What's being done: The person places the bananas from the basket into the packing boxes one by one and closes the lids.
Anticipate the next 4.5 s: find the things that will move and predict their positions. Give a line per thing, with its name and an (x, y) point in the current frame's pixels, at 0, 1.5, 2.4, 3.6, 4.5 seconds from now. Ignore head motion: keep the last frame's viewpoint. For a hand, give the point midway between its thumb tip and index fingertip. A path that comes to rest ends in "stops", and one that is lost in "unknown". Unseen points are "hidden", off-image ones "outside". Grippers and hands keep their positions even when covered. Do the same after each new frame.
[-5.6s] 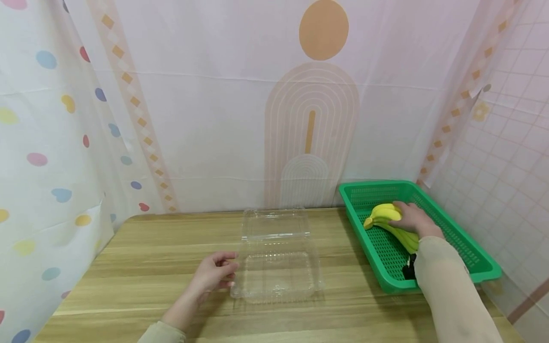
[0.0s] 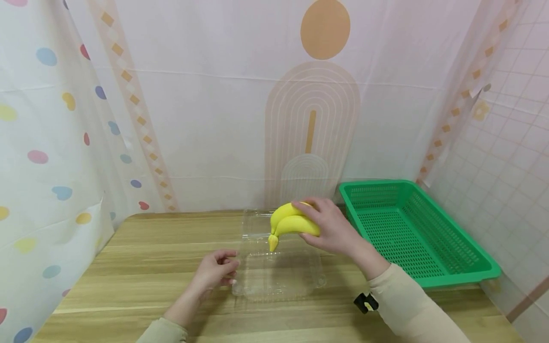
bunch of yellow bananas: (294, 221) (269, 257) (272, 258) (275, 260) (277, 260)
right hand: (284, 218) (253, 253) (254, 254) (265, 250) (289, 228)

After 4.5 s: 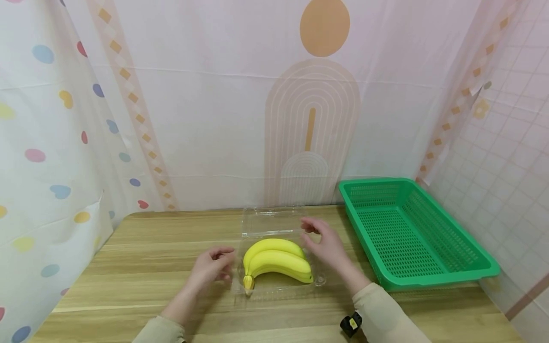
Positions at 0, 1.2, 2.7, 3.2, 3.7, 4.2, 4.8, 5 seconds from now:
left hand: (222, 251) (222, 230) (224, 214) (225, 210) (226, 212) (224, 216) (224, 223) (224, 225)
right hand: (289, 226) (304, 217) (298, 211) (298, 206) (299, 206) (300, 211) (302, 218) (302, 219)

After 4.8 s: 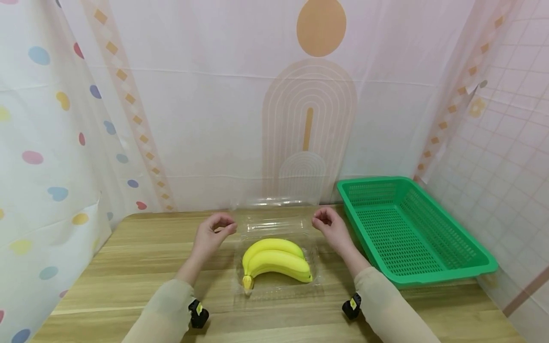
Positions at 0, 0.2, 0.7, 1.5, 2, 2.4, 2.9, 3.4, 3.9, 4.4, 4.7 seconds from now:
left hand: (223, 224) (223, 226) (223, 232) (224, 246) (224, 252) (225, 255) (223, 256) (220, 252) (219, 251) (219, 255) (218, 260)
right hand: (301, 218) (301, 219) (303, 225) (306, 239) (305, 246) (307, 247) stops

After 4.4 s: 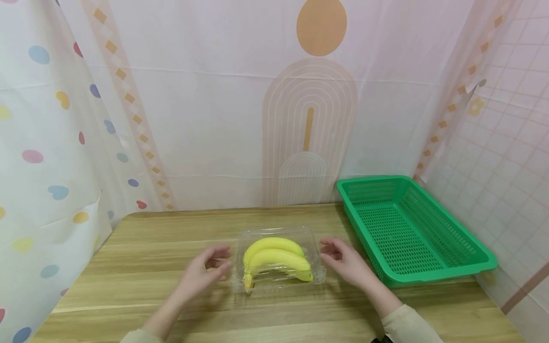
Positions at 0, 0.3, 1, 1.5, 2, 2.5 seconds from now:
left hand: (220, 255) (218, 261) (223, 270) (225, 273) stops
right hand: (308, 248) (309, 249) (306, 258) (305, 263) stops

